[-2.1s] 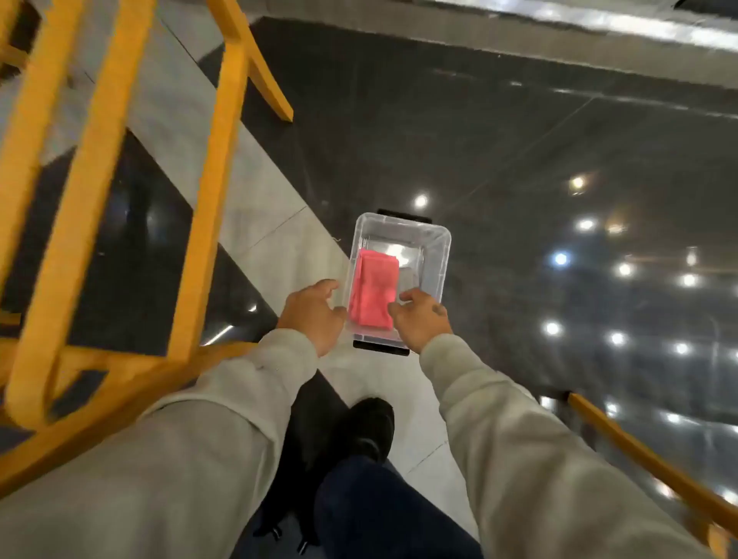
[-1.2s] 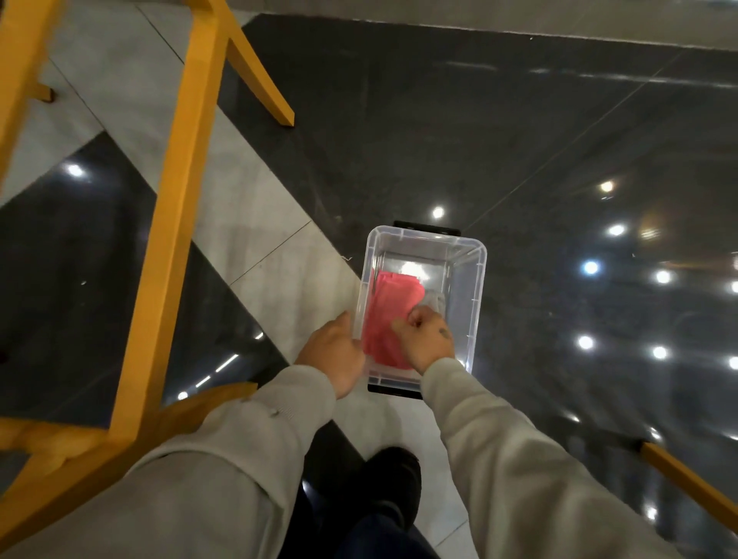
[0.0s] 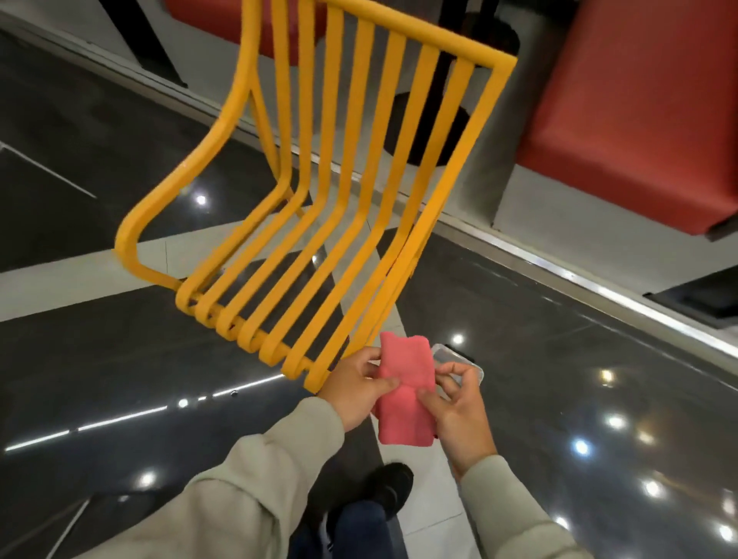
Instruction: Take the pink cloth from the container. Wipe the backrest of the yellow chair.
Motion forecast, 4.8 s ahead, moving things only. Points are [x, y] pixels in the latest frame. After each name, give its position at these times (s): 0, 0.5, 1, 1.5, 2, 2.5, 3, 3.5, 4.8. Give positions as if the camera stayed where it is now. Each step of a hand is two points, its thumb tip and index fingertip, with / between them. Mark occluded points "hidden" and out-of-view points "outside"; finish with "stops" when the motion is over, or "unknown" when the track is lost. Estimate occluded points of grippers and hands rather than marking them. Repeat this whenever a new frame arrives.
pink cloth: [406, 390] [316, 437] [389, 324] [343, 358] [377, 288] [362, 319] [360, 327] [424, 206] [392, 261]
left hand: [399, 385]/[395, 361] [312, 426]/[320, 409] [324, 411]/[315, 383] [331, 382]/[336, 384] [342, 382]/[333, 374] [346, 374]/[340, 363] [362, 349]/[349, 349] [387, 299]/[379, 287] [394, 291]/[384, 282]
right hand: [417, 392]/[433, 375] [302, 443]/[322, 425] [389, 331]/[379, 312] [367, 384]/[342, 362] [399, 304]/[374, 286] [394, 330]/[363, 314] [386, 351]/[357, 331] [455, 219]/[427, 204] [424, 281]/[393, 262]

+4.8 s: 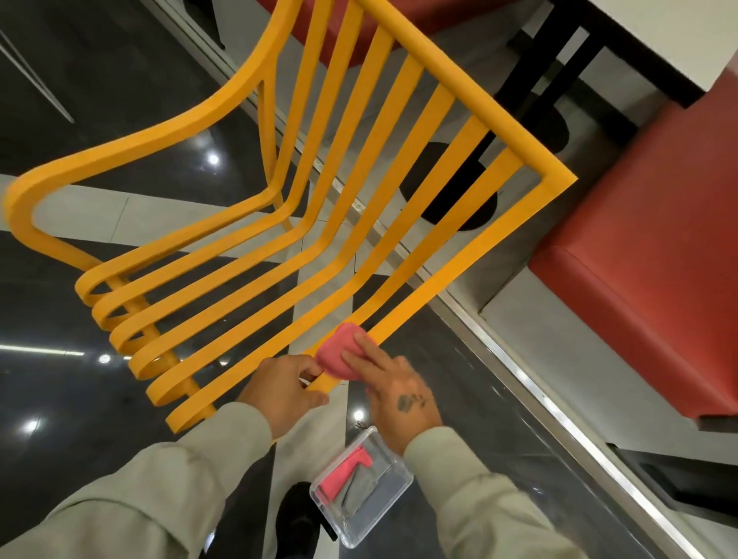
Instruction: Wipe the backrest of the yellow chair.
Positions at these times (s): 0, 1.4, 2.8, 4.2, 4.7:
pink cloth: [343, 350] [484, 228] [467, 354] [371, 383] [541, 237]
left hand: [328, 395]/[323, 375] [363, 362]/[361, 351] [362, 360]/[353, 350] stops
right hand: [372, 391]/[342, 357] [497, 282]/[477, 223] [468, 344]/[460, 326] [370, 368]/[368, 349] [534, 246]/[553, 201]

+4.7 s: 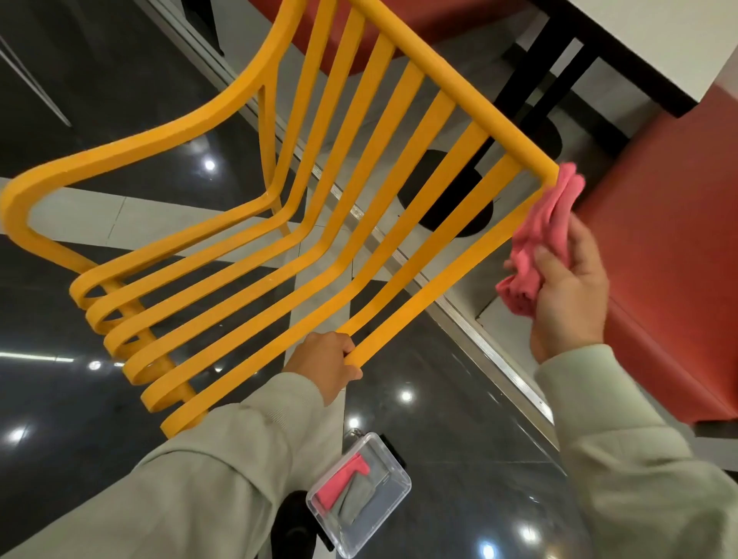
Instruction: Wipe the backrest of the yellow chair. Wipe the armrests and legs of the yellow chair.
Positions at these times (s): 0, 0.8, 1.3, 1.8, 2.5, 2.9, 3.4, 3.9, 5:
pink cloth: [542, 240] [401, 307] [264, 422] [306, 379] [79, 524] outside outside [353, 488] [356, 393]
left hand: [360, 363]/[354, 357] [326, 399]/[320, 390] [258, 465]/[254, 448] [207, 502]/[221, 470] [78, 474]/[116, 476] outside outside [353, 484]/[352, 473] [272, 484]/[267, 483]
right hand: [536, 249]/[554, 205] [444, 333]/[403, 294] [291, 431]/[256, 414] [323, 380]/[294, 382] [55, 539]/[72, 485] outside [260, 555]/[244, 523] [407, 464]/[385, 446] [351, 386]/[352, 379]

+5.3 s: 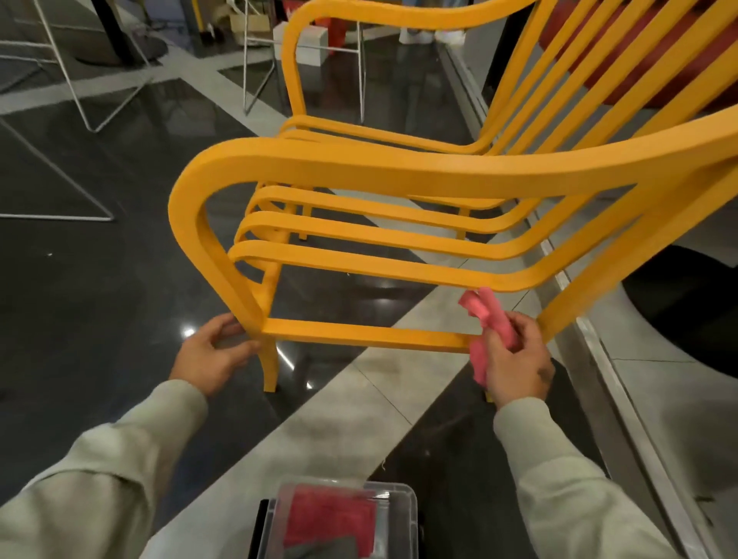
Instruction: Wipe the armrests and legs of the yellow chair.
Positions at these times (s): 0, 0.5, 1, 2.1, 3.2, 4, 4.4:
pink cloth: [489, 330] [354, 327] [253, 342] [472, 231] [537, 228] [228, 293] [239, 307]
left hand: [258, 349]/[250, 320] [250, 327]/[252, 309] [240, 322]/[249, 306] [329, 159]/[345, 135] [383, 170]/[389, 140] [190, 286]/[204, 239] [215, 312]/[230, 274]
right hand: [491, 321]/[500, 313] [345, 345]/[334, 316] [256, 312]/[253, 291] [491, 206]/[468, 177] [546, 210]/[524, 174] [236, 282]/[231, 249] [248, 295]/[239, 264]

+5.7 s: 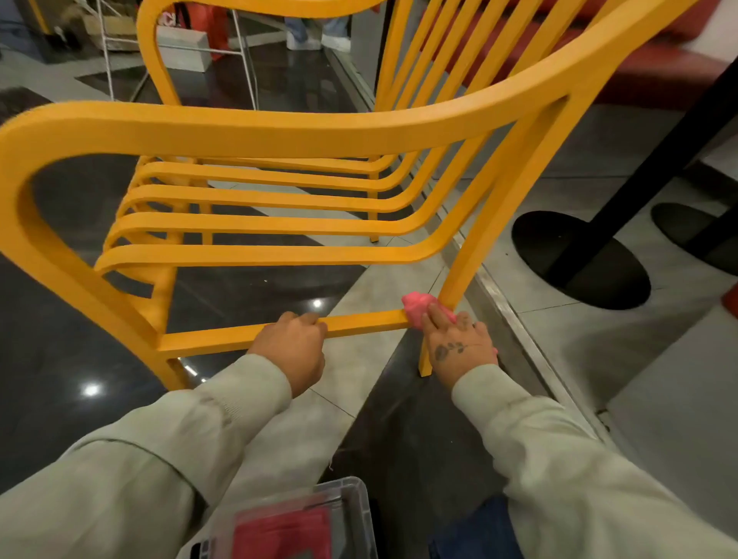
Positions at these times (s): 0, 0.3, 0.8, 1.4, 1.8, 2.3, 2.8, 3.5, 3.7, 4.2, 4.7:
pink cloth: [423, 310] [429, 315] [409, 303] [483, 375] [473, 314] [446, 364] [455, 381] [443, 340] [450, 319] [488, 257] [557, 158]
left hand: [319, 347]/[318, 336] [330, 350]/[327, 334] [337, 346]/[326, 336] [333, 339]/[324, 338] [405, 332]/[421, 302] [434, 333]/[440, 298] [450, 333]/[460, 295] [430, 338]/[441, 299] [424, 342]/[424, 313] [411, 340]/[403, 308] [504, 215]/[504, 159]
right hand: [441, 339]/[419, 303] [440, 339]/[429, 312] [433, 335]/[412, 305] [488, 369]/[484, 371] [480, 305]/[483, 280] [447, 337]/[437, 335] [458, 360]/[452, 348] [445, 349]/[449, 313] [448, 327]/[462, 296] [482, 243]/[506, 223] [559, 139]/[584, 119]

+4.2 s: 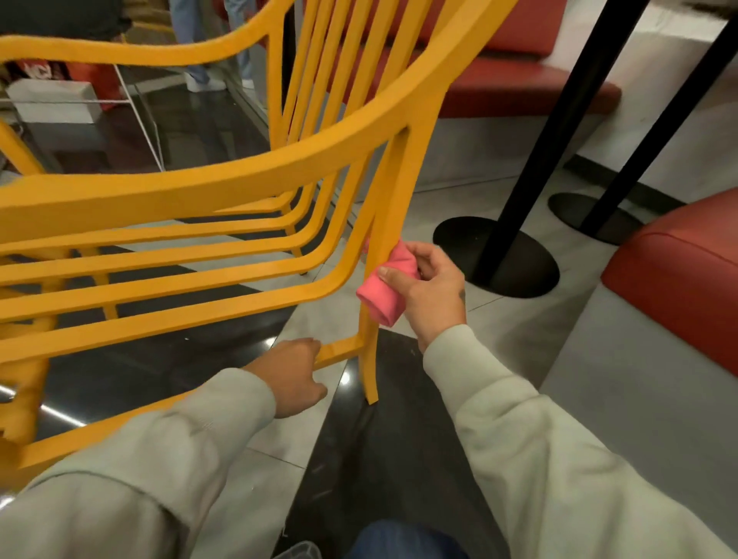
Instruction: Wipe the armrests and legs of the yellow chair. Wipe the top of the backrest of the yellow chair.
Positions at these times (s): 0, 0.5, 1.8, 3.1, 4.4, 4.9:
pink cloth: [386, 284] [416, 185] [434, 51] outside outside outside
left hand: [328, 383]/[319, 348] [373, 249]/[367, 192] [45, 168]/[119, 156] outside outside outside
right hand: [378, 270]/[397, 247] [412, 168]/[431, 147] [471, 133]/[419, 70] outside outside outside

